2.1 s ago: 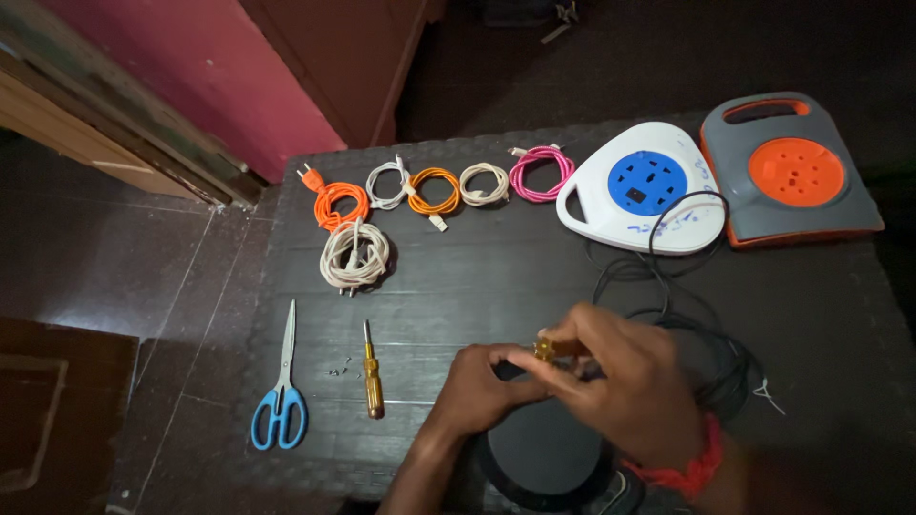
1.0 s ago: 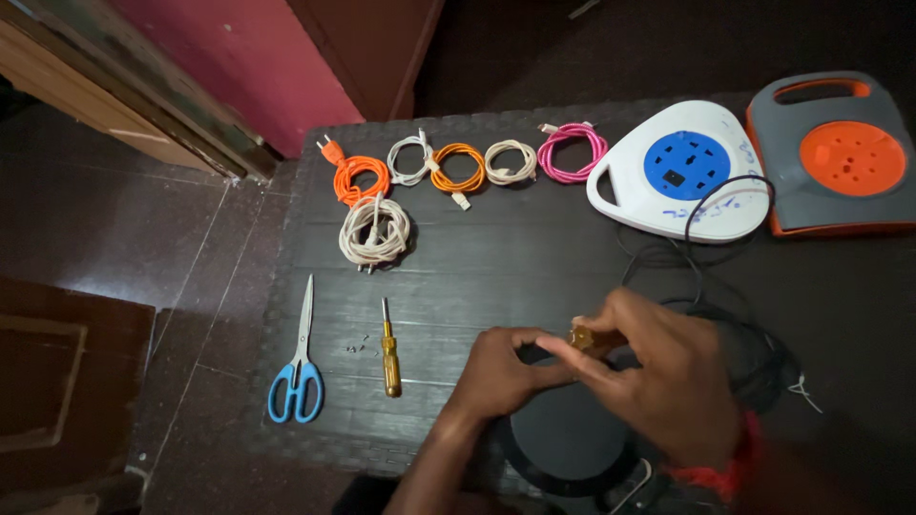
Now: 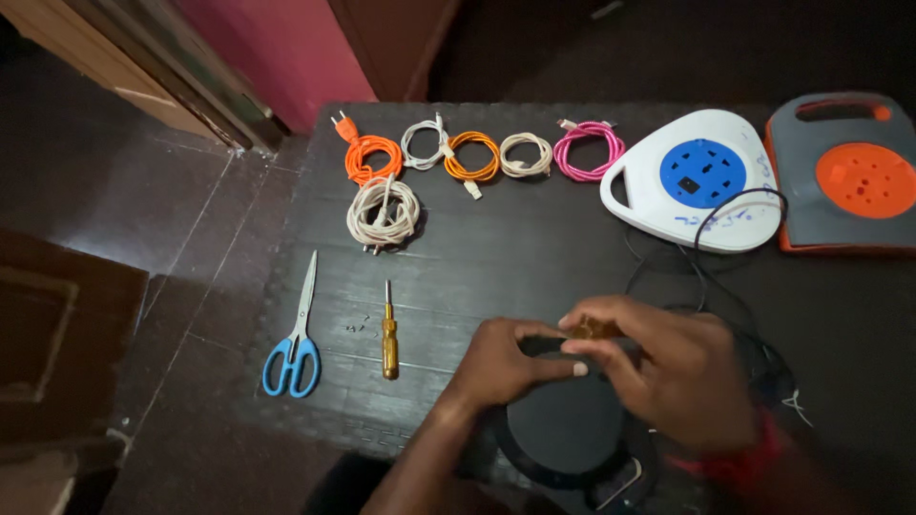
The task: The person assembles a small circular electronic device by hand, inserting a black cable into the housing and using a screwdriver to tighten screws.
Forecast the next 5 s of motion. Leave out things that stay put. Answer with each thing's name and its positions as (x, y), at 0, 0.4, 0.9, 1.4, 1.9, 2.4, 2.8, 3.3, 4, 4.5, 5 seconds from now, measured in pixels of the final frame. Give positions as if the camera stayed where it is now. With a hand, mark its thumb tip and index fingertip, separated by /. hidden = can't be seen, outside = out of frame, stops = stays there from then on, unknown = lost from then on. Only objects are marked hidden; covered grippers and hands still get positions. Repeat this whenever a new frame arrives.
round black device housing: (565, 418) (566, 420) (566, 420) (570, 418) (571, 419) (556, 403) (521, 346) (503, 360) stops
long yellow-handled screwdriver: (588, 330) (594, 333) (589, 333) (578, 331) (600, 329) (682, 289) (647, 313) (489, 317) (280, 381) (279, 343) (303, 342)
left hand: (578, 372)/(571, 342) (577, 373)/(567, 350) (578, 373)/(568, 347) (580, 375)/(568, 344) (579, 375)/(565, 348) (556, 365)/(553, 335) (485, 313)/(482, 261) (409, 286)/(463, 300) (282, 329)/(301, 328) (300, 335)/(312, 339) (316, 339)/(327, 349)
right hand: (569, 349)/(578, 316) (561, 349)/(602, 325) (559, 353)/(568, 291) (572, 347)/(563, 308) (571, 336)/(615, 323) (706, 260)/(703, 269) (681, 258)/(666, 289) (553, 315)/(540, 310) (361, 346)/(353, 325) (353, 354)/(349, 334) (348, 349)/(345, 338)

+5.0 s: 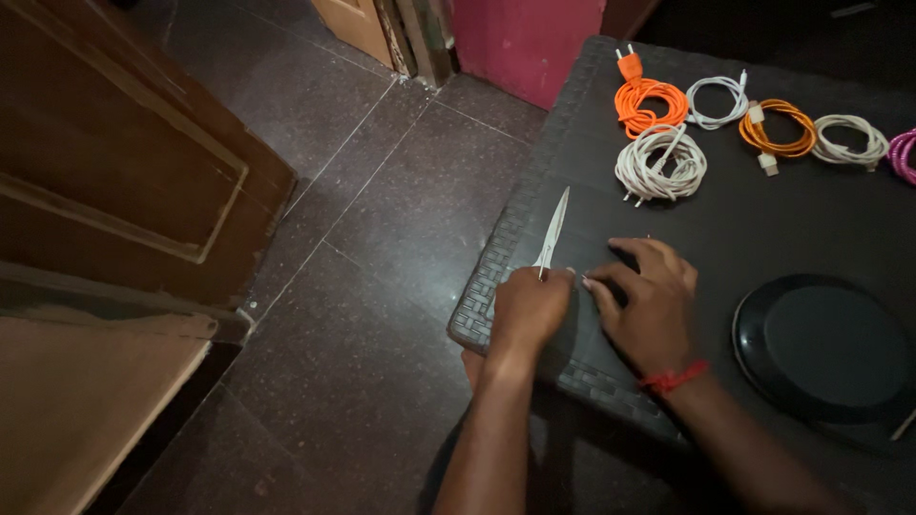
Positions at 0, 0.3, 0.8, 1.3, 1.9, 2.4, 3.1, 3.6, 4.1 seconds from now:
round black device housing: (822, 349) (822, 349) (822, 349) (904, 360) (913, 360) (889, 337) (885, 339) outside (912, 325)
long yellow-handled screwdriver: (541, 269) (600, 289) (713, 328) (762, 297) (749, 344) (734, 350) (736, 354) (726, 334) (805, 387)
small metal screw: (585, 279) (606, 289) hidden hidden outside outside outside stops
left hand: (567, 269)/(557, 283) (572, 266)/(560, 285) (759, 345)/(707, 375) (838, 330)/(763, 317) (833, 313)/(825, 325) (811, 318)/(806, 313) (812, 319)/(809, 329) (748, 260)/(762, 260) (821, 279)/(885, 322)
right hand: (590, 288)/(594, 276) (604, 295)/(607, 286) (853, 370)/(864, 362) (866, 422)/(874, 405) (883, 352)/(866, 338) (856, 369)/(856, 349) (863, 355)/(853, 331) (830, 373)/(845, 322) (803, 404)/(829, 369)

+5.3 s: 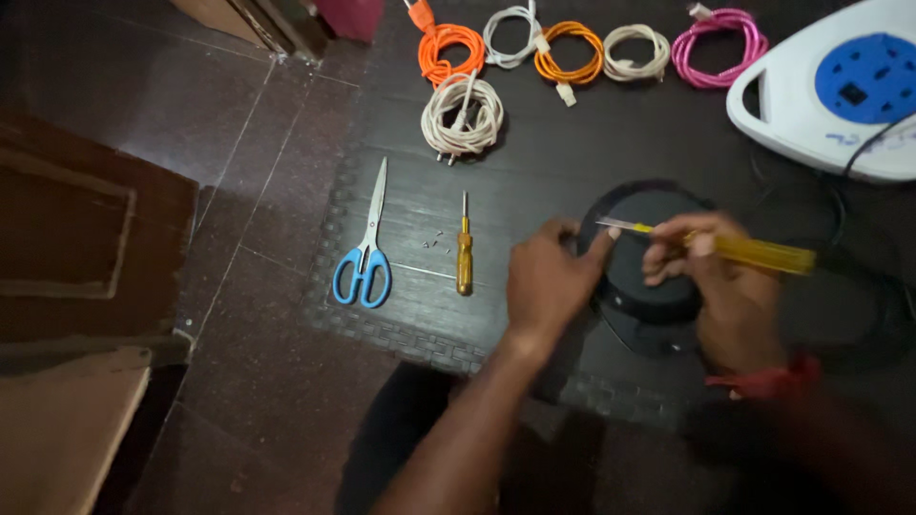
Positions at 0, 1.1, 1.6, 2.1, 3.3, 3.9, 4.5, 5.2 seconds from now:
round black device housing: (651, 255) (641, 249) (642, 248) (631, 228) stops
long yellow-handled screwdriver: (708, 243) (755, 242) (708, 268) (711, 257) (706, 282) (685, 280) (683, 277) (674, 282)
left hand: (616, 235)/(577, 237) (605, 237)/(583, 264) (606, 238)/(584, 266) (621, 240)/(589, 257) (623, 242)/(588, 264) (618, 251)/(629, 198) (630, 270)/(647, 222) (627, 267)/(648, 224)
right hand: (701, 234)/(666, 236) (726, 255)/(815, 134) (677, 300)/(724, 183) (669, 278)/(713, 223) (670, 295)/(721, 263) (667, 301)/(681, 256) (673, 294)/(675, 252) (653, 301)/(677, 262)

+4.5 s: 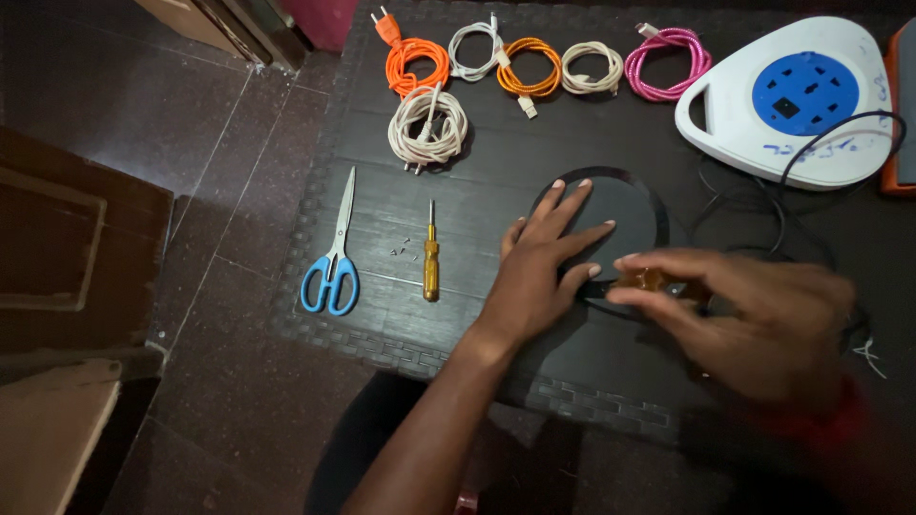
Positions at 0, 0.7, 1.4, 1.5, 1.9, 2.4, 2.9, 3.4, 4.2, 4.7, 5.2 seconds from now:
long yellow-handled screwdriver: (640, 280) (631, 285) (627, 287) (622, 282) (635, 264) (623, 273) (643, 261) (633, 268) (640, 266) (651, 255) (651, 216)
left hand: (597, 274)/(612, 227) (594, 271)/(613, 230) (591, 268)/(613, 235) (594, 273)/(612, 236) (594, 275)/(608, 236) (593, 275)/(608, 235) (592, 275)/(611, 236) (594, 272)/(615, 232) (595, 274)/(611, 238) (596, 276)/(615, 238) (536, 238)/(539, 180)
right hand: (631, 297)/(633, 257) (612, 304)/(633, 266) (624, 311)/(599, 279) (621, 302)/(613, 262) (618, 290)/(630, 237) (636, 281)/(616, 244) (614, 281)/(647, 241) (626, 284)/(625, 215) (628, 280)/(638, 244) (629, 261)/(655, 235) (648, 217)/(646, 219)

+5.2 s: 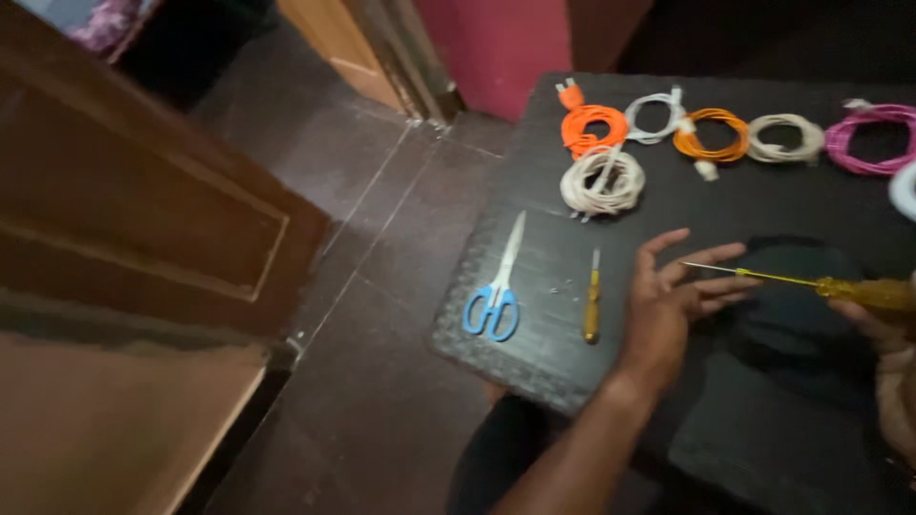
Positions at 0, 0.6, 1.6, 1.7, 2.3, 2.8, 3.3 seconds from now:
round black device housing: (794, 298) (794, 298) (794, 298) (794, 298) (794, 298) (774, 308) (758, 317)
long yellow-handled screwdriver: (823, 286) (487, 278) (513, 299) (518, 297) (651, 291) (710, 288) (703, 289)
small metal screw: hidden (558, 301) (560, 297) (561, 300) hidden hidden (837, 337)
left hand: (697, 288)/(705, 235) (501, 254)/(505, 254) (536, 290)/(534, 290) (543, 286)/(538, 288) (684, 296)/(682, 284) (738, 301)/(737, 277) (760, 322)/(724, 246)
right hand: (821, 286)/(815, 288) (597, 307)/(598, 283) (564, 296)/(563, 287) (575, 295)/(572, 286) (823, 308)/(819, 306) (859, 326)/(858, 321) (855, 337)/(856, 332)

